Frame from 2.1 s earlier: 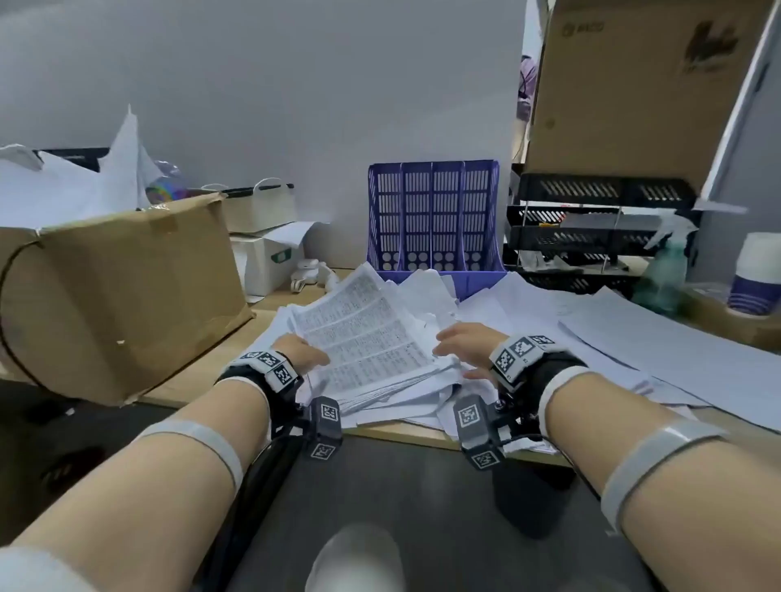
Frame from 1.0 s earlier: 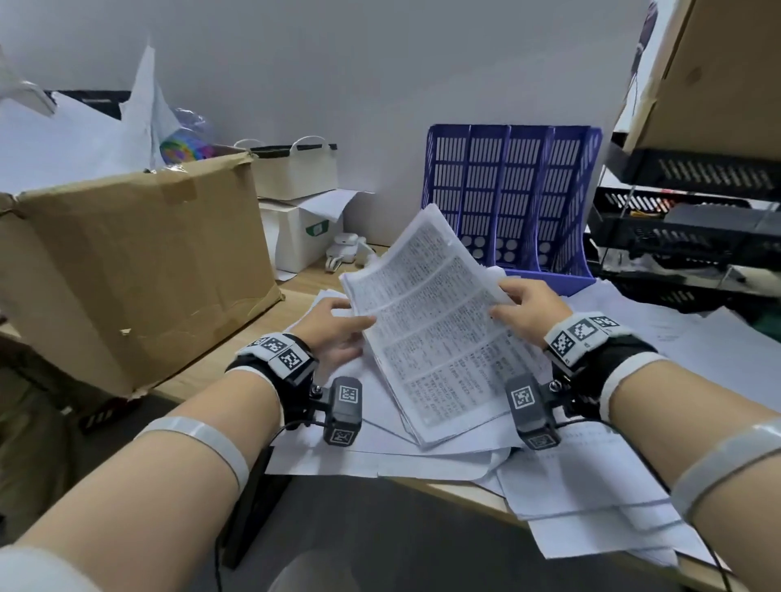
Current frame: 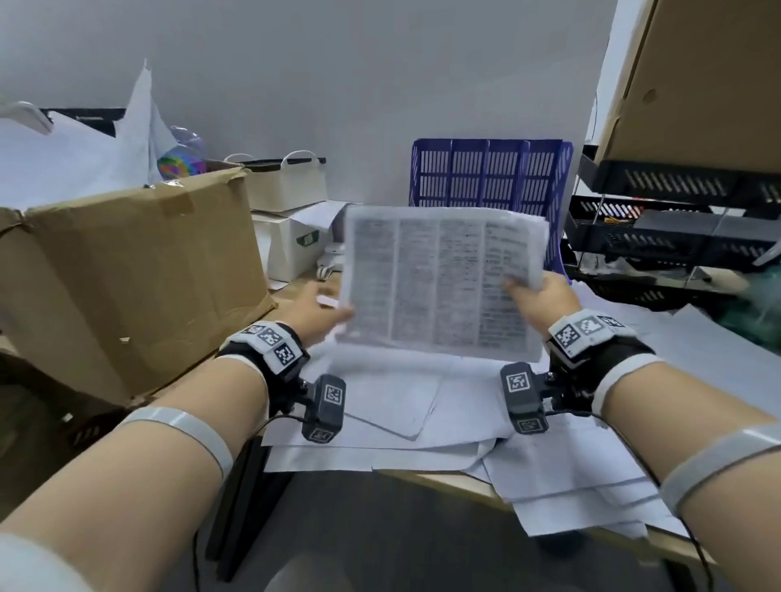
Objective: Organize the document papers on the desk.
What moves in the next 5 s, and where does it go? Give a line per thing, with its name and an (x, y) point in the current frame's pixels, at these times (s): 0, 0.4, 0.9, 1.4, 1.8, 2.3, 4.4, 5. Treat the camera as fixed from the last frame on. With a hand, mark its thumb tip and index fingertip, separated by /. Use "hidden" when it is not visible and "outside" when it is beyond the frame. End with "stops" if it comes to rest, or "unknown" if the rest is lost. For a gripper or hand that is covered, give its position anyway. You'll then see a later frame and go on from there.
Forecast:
stack of densely printed papers: (442, 281) (507, 254) (557, 240) (546, 230) (409, 310) (374, 263) (677, 264) (441, 371)
white sheets with printed tables: hidden (317, 339) (407, 312) (368, 318) (276, 321) hidden hidden hidden
left hand: (355, 305)/(342, 297) (451, 406)/(412, 360) (403, 308)/(400, 308) (303, 331)/(309, 336) (270, 340)/(270, 341) (292, 271)/(304, 268) (398, 336)/(419, 337) (377, 365)/(378, 377)
right hand: (502, 280)/(502, 286) (560, 276)/(557, 276) (602, 276)/(602, 281) (595, 273)/(593, 282) (464, 311)/(470, 309) (444, 264)/(451, 253) (716, 354)/(707, 346) (493, 393)/(499, 395)

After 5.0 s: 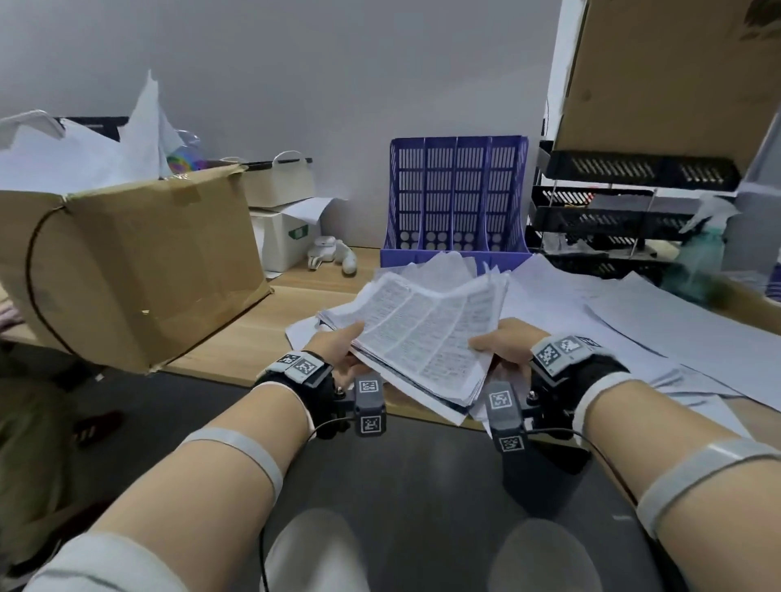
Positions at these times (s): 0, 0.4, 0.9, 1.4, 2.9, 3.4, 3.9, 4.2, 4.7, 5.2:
stack of densely printed papers: (421, 330) (409, 269) (454, 256) (478, 274) (537, 236) (581, 182) (491, 245) (389, 300) (347, 272) (415, 242)
white sheets with small black pictures: hidden hidden (412, 344) (412, 344) (413, 317) (371, 215) (370, 311) hidden hidden hidden
left hand: (366, 326)/(368, 340) (365, 298)/(342, 278) (387, 272)/(382, 257) (399, 291)/(386, 280) (365, 337)/(367, 348) (333, 258)/(338, 258) (334, 327)/(347, 340) (342, 313)/(346, 327) (326, 310)/(316, 274) (376, 278)/(379, 281)
right hand: (465, 343)/(471, 347) (471, 303)/(488, 310) (533, 261)/(536, 238) (537, 290)/(538, 284) (574, 275)/(575, 279) (606, 244)/(610, 248) (520, 291)/(524, 295) (433, 329)/(432, 323) (425, 278)/(463, 254) (446, 283)/(444, 271)

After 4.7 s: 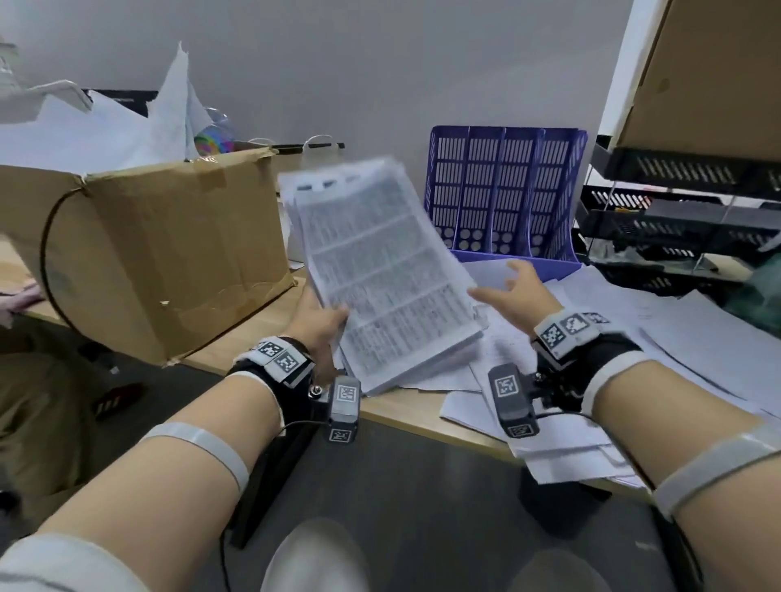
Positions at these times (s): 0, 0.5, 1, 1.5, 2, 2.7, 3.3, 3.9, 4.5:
stack of densely printed papers: (381, 275) (460, 248) (563, 360) (527, 356) (468, 325) (436, 267) (428, 248) (491, 257) (572, 364)
left hand: (356, 314)/(347, 274) (415, 285)/(417, 289) (492, 340)/(479, 340) (478, 335)/(485, 314) (433, 316)/(435, 300) (395, 259)/(382, 228) (391, 248)/(374, 229) (449, 266)/(447, 265) (529, 358)/(524, 353)
right hand: (467, 288)/(510, 263) (492, 296)/(490, 282) (651, 361)/(645, 357) (599, 343)/(599, 327) (529, 326)/(528, 318) (476, 283)/(513, 260) (470, 257)/(482, 245) (541, 275)/(546, 253) (636, 378)/(639, 353)

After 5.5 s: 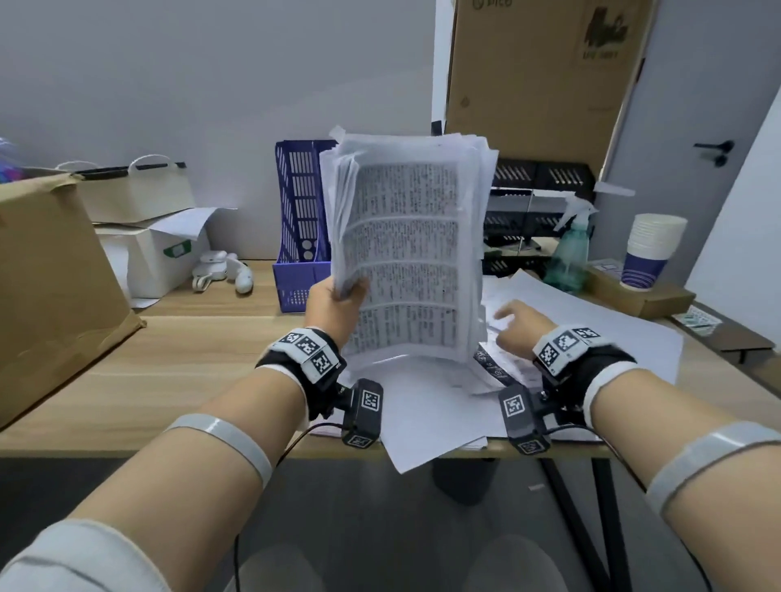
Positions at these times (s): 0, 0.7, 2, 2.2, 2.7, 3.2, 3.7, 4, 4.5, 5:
stack of densely printed papers: (409, 250) (414, 239) (439, 224) (498, 246) (552, 312) (520, 198) (504, 345) (509, 339) (529, 218) (477, 263)
large white sheet with faint text: (598, 323) (598, 323) (598, 282) (643, 265) hidden hidden hidden hidden hidden hidden
left hand: (364, 278)/(363, 294) (389, 268)/(390, 276) (410, 256)/(407, 269) (437, 248)/(434, 269) (472, 264)/(476, 276) (467, 226)/(455, 241) (449, 330)/(436, 326) (481, 343)/(466, 346) (455, 262)/(457, 240) (436, 266)/(424, 259)
right hand: (499, 334)/(495, 319) (576, 368)/(585, 369) (658, 296)/(644, 314) (676, 238)/(658, 248) (611, 237)/(590, 232) (607, 244)/(590, 258) (576, 355)/(582, 361) (562, 360)/(565, 357) (569, 233)/(606, 218) (516, 247)/(531, 248)

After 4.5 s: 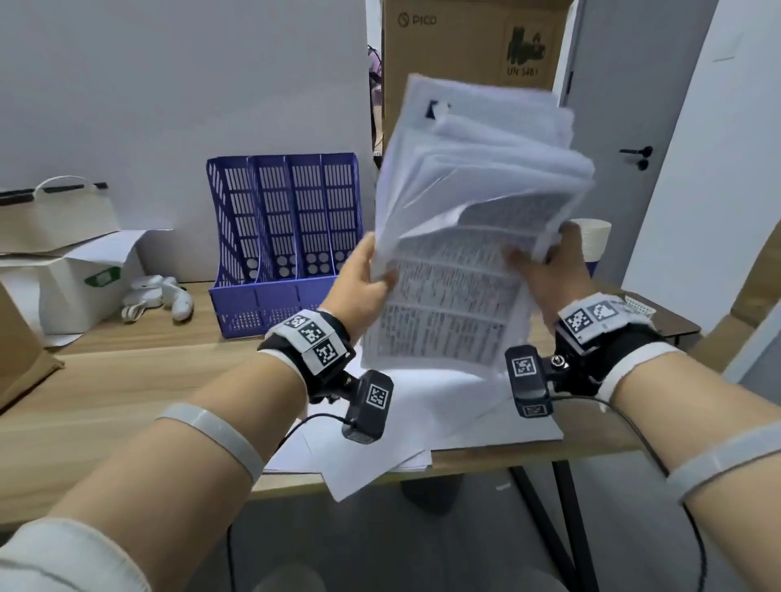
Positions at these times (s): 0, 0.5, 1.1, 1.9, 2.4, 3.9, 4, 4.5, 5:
stack of densely printed papers: (464, 232) (416, 279) (417, 285) (335, 278) (335, 279) (452, 377) (451, 373) (364, 386) (357, 372)
left hand: (396, 279)/(396, 256) (375, 285)/(365, 277) (377, 294)/(366, 310) (301, 290)/(292, 317) (321, 314)/(321, 326) (411, 366)/(393, 374) (412, 372)/(401, 365) (320, 393)/(302, 392) (308, 378)/(303, 356)
right hand: (501, 246)/(536, 228) (451, 262)/(468, 261) (448, 295)/(457, 277) (474, 387)/(475, 372) (335, 237)/(357, 220) (500, 390)/(513, 395) (509, 392)/(520, 394) (417, 380)/(429, 376) (408, 375)/(411, 368)

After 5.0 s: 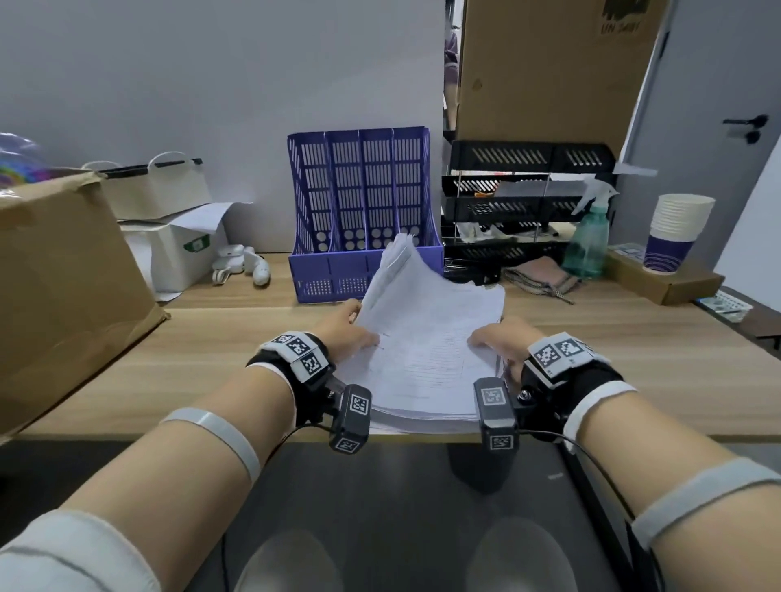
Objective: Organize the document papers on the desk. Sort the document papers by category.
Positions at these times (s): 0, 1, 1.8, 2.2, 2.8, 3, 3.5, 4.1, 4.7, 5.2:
stack of densely printed papers: (425, 339) (392, 246) (393, 354) (392, 356) (355, 345) (373, 348) (418, 360) stops
thin stack of white form sheets: hidden hidden hidden (409, 353) (462, 363) (503, 354) (617, 361) (648, 368) (683, 352) (692, 371)
left hand: (379, 340)/(374, 320) (359, 240)/(350, 240) (341, 368)/(350, 346) (367, 387)/(362, 367) (405, 388)/(375, 414) (444, 389)/(416, 408) (550, 446)/(533, 368) (636, 451)/(607, 367) (673, 426)/(662, 411) (479, 363)/(457, 331)
right hand: (477, 345)/(479, 339) (422, 262)/(428, 245) (455, 370)/(452, 344) (459, 385)/(470, 375) (524, 389)/(517, 382) (578, 392)/(571, 381) (656, 402)/(659, 407) (762, 403)/outside (752, 403)/(750, 380) (525, 369)/(526, 360)

